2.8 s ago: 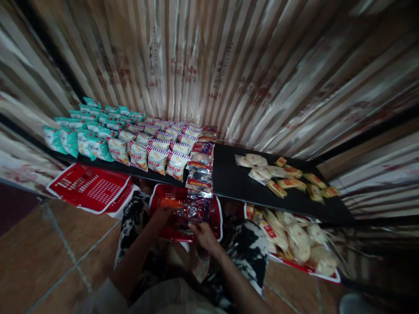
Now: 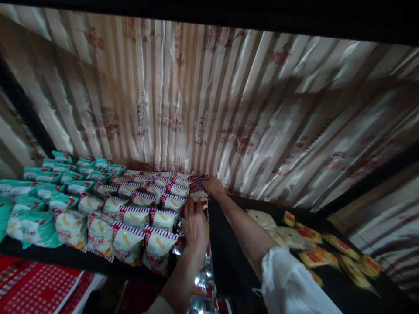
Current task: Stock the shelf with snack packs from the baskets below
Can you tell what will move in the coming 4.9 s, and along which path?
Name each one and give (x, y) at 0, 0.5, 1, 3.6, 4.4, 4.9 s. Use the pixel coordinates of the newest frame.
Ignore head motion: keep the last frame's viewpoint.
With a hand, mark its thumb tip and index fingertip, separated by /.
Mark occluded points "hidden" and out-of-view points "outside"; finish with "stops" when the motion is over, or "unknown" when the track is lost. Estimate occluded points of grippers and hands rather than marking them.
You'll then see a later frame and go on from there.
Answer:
left hand: (199, 210)/(200, 200) (200, 218)/(202, 207) (201, 221)/(201, 208) outside outside outside
right hand: (203, 181)/(204, 182) (202, 184)/(203, 177) (199, 187)/(198, 183) outside outside (220, 312)/(214, 303)

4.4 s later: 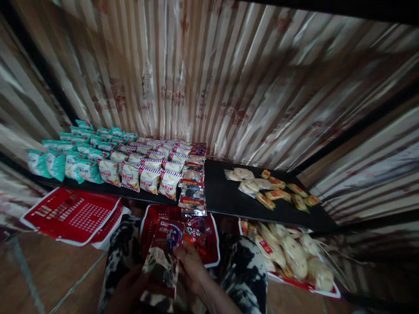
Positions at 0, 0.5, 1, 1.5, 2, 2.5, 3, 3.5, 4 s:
red and silver snack pack: (164, 261) (199, 212) (201, 172) (197, 159) (197, 156) stops
left hand: (152, 269)/(153, 266) (184, 224)/(180, 215) (200, 200)/(205, 185) (198, 191)/(201, 177) (199, 190)/(200, 178) (198, 191)/(201, 181) (195, 191)/(199, 184) stops
right hand: (172, 246)/(174, 242) (209, 196)/(206, 199) (208, 165)/(207, 169) (203, 160)/(209, 153) (194, 162)/(194, 160) (189, 162)/(193, 156) stops

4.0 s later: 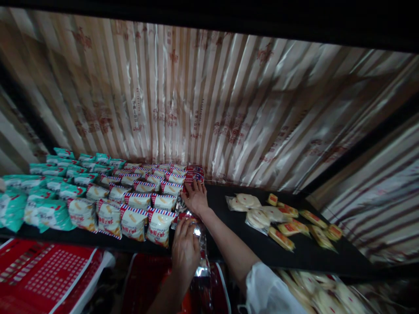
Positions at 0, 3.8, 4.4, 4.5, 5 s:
red and silver snack pack: (193, 187) (187, 219) stops
red and silver snack pack: hidden (196, 242) (196, 298) (196, 300) (199, 291)
left hand: (191, 235)/(196, 224) (190, 273)/(182, 248) outside/(177, 307) outside/(177, 307) outside/(179, 293)
right hand: (181, 192)/(186, 183) (207, 241)/(208, 232) (209, 284)/(205, 272) (209, 285)/(204, 274) (212, 280)/(210, 273)

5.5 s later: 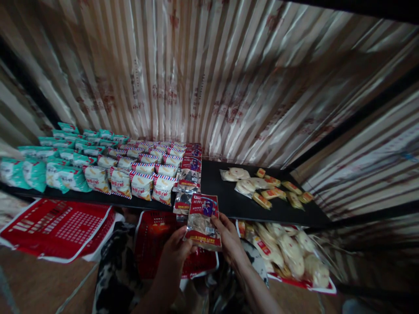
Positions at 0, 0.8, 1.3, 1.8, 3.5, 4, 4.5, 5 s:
red and silver snack pack: (204, 221) (208, 220) (202, 218) (196, 211) (191, 213) (190, 213) (190, 211) (186, 208)
left hand: (193, 238)/(188, 227) (195, 239)/(192, 232) (191, 237)/(187, 229) (189, 231)/(185, 223) (182, 227)/(181, 217) unknown
right hand: (212, 215)/(211, 213) (214, 213)/(214, 213) (209, 211)/(209, 212) (202, 207)/(203, 209) (195, 195)/(194, 196) stops

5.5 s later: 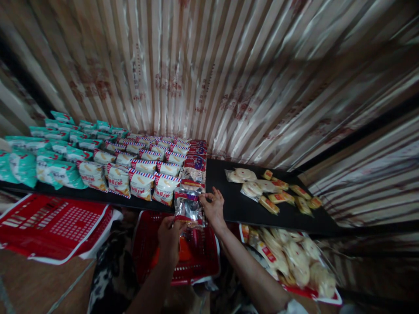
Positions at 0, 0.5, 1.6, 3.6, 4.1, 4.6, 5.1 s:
red and silver snack pack: hidden hidden hidden hidden hidden (174, 246) (196, 228)
left hand: (182, 221)/(179, 218) (180, 218)/(178, 204) (180, 213)/(186, 207) unknown

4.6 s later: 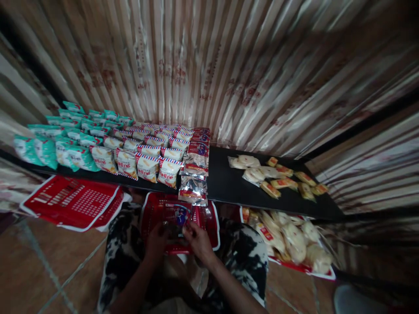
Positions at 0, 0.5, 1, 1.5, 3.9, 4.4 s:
red and silver snack pack: (177, 222) (197, 206) (214, 179) (196, 174) (198, 177) (198, 177)
right hand: (183, 230)/(184, 233) (206, 221)/(204, 219) (224, 181)/(222, 182) (207, 178)/(211, 169) unknown

